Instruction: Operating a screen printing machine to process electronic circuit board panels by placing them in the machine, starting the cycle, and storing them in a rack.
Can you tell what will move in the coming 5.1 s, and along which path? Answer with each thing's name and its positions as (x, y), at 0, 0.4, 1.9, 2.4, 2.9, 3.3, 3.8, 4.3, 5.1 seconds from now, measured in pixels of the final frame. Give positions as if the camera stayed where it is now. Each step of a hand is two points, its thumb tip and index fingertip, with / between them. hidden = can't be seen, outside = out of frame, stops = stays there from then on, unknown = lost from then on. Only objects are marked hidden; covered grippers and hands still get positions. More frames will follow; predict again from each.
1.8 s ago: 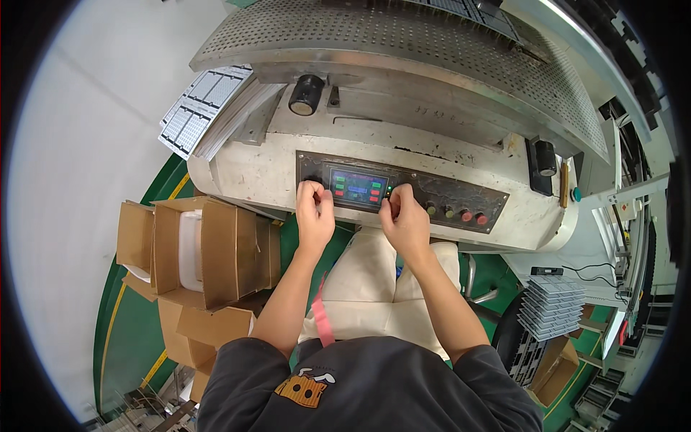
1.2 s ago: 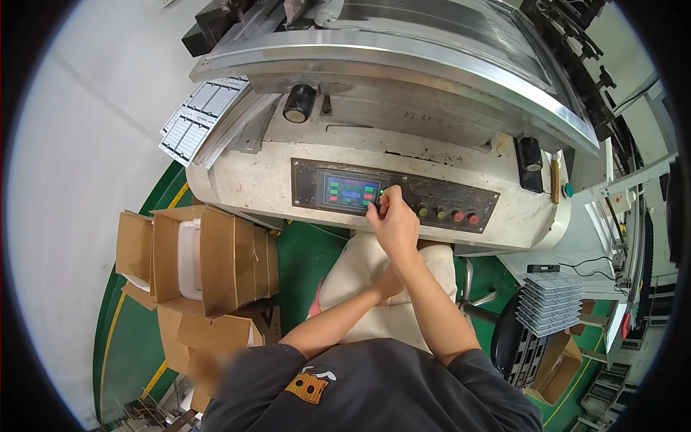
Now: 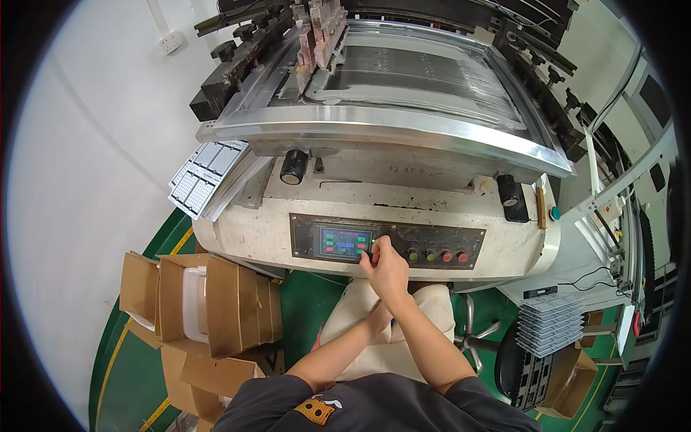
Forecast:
left hand: (406, 297)/(409, 294) (404, 296)/(409, 290) (404, 298)/(408, 290) (405, 296)/(407, 295) (404, 297)/(409, 294) (405, 298)/(408, 295) (372, 313)/(373, 303) (330, 277)/(320, 257) (364, 288)/(361, 275)

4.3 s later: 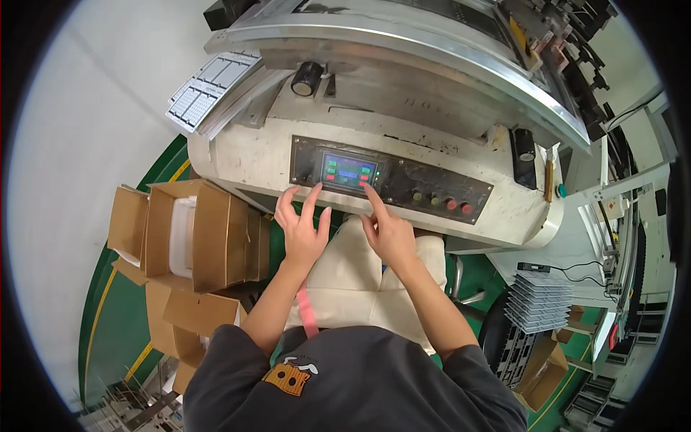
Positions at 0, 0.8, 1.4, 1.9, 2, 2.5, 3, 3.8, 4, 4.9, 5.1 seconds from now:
white circuit board panel with black grid: hidden hidden hidden hidden (430, 10) (429, 6) (418, 161) (505, 273) (525, 294) (533, 335) (533, 332)
left hand: (326, 212)/(318, 189) (360, 229)/(358, 215) (410, 254)/(405, 253) (416, 254)/(412, 253) (417, 254)/(413, 253) (417, 251)/(412, 250) (413, 273)/(422, 236) (473, 325)/(488, 306) (496, 337)/(507, 326) (430, 340)/(444, 329) (419, 338)/(432, 329)
right hand: (365, 220)/(370, 188) (399, 258)/(404, 239) (546, 215)/(555, 193) (496, 64)/(513, 43) (478, 43)/(501, 23) (463, 35)/outside (477, 221)/(486, 120) (489, 319)/(490, 296) (509, 335)/(512, 309) (532, 339)/(526, 343) (534, 333)/(528, 339)

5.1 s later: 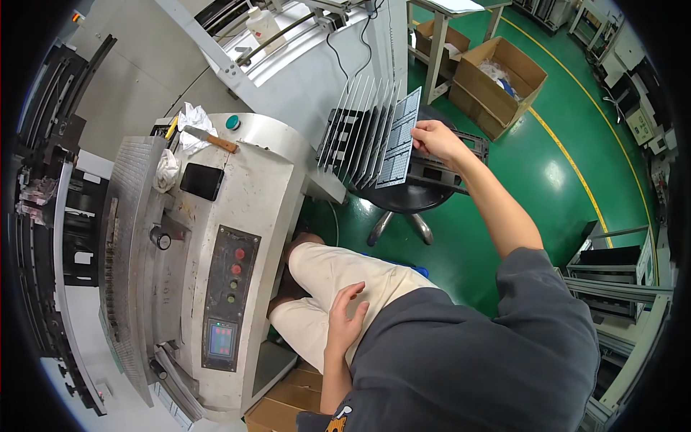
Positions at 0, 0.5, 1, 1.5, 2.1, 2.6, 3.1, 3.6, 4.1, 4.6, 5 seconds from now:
white circuit board panel with black grid: (399, 140) (385, 131) hidden hidden hidden hidden hidden hidden hidden hidden hidden
white circuit board panel with black grid: (173, 408) (173, 408) (173, 408) (172, 407) (234, 383) (257, 334) (284, 345) (306, 346) (303, 332) (303, 323) (304, 312)
translucent white separator sheet: hidden hidden hidden hidden hidden hidden hidden (267, 398) (440, 421) outside (419, 408)
left hand: (368, 301)/(363, 284) (368, 302)/(363, 286) (232, 362)/(219, 357) (197, 417)/(185, 414) (279, 389)/(274, 386) (254, 368)/(255, 354) (245, 349)/(249, 340) (237, 422)/(239, 416) outside/(453, 431) (433, 423)/(438, 422) (433, 402)/(437, 401)
right hand: (409, 130)/(415, 141) (423, 90)/(419, 89) (306, 333)/(295, 330) (312, 328)/(305, 325) (236, 367)/(237, 367) (272, 332)/(261, 323) (305, 332)/(291, 329) (316, 337)/(308, 337) (305, 324)/(300, 324) (302, 319)/(297, 315) (300, 309)/(298, 303)

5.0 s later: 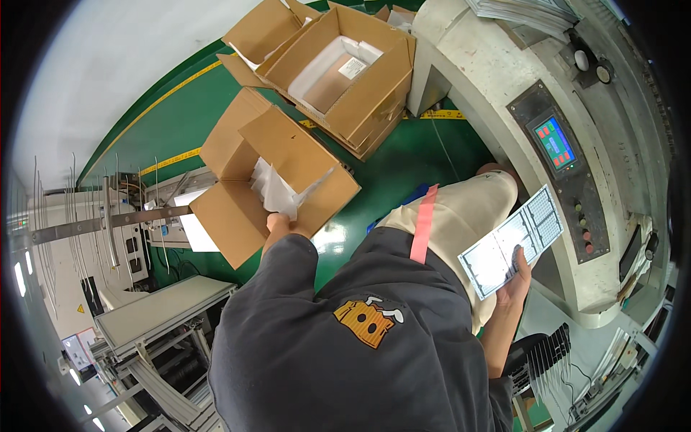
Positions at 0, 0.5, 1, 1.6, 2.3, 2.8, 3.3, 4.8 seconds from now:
white circuit board panel with black grid: (512, 242) (509, 240) (575, 221) (663, 196) hidden hidden hidden hidden
translucent white separator sheet: (278, 194) (272, 181) hidden hidden hidden hidden hidden hidden
left hand: (278, 214)/(276, 216) (276, 190)/(270, 188) (512, 232)/(518, 231) (648, 138)/(640, 139) unknown
right hand: (520, 249)/(517, 235) (516, 246)/(513, 232) (571, 242)/(575, 226) (656, 273)/(661, 266) unknown

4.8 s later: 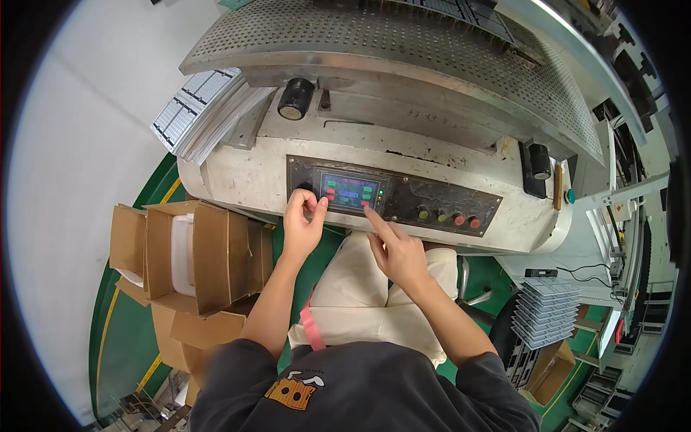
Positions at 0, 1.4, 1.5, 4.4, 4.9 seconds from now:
right hand: (374, 236)/(371, 211) (423, 257)/(421, 254) stops

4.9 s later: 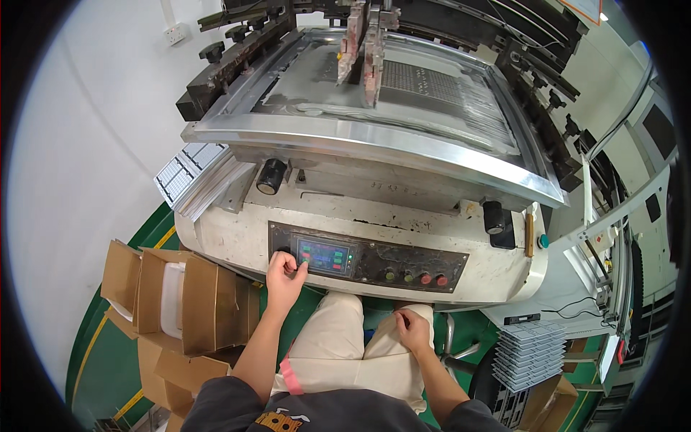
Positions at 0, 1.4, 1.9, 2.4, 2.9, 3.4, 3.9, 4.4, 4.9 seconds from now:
left hand: (304, 263)/(292, 267) (391, 331)/(386, 330) (390, 333)/(390, 329) (391, 335)/(398, 319) (385, 340)/(388, 330) (394, 336)/(390, 333) (393, 333)/(392, 331) (397, 334)/(395, 331) (399, 338)/(398, 332)
right hand: (398, 315)/(398, 313) (399, 315)/(399, 312) (385, 318)/(382, 309) (342, 291)/(346, 259) (343, 323)/(343, 296) (443, 282)/(442, 257) (451, 169)/(448, 133) (431, 94)/(431, 55) (424, 121)/(418, 46)

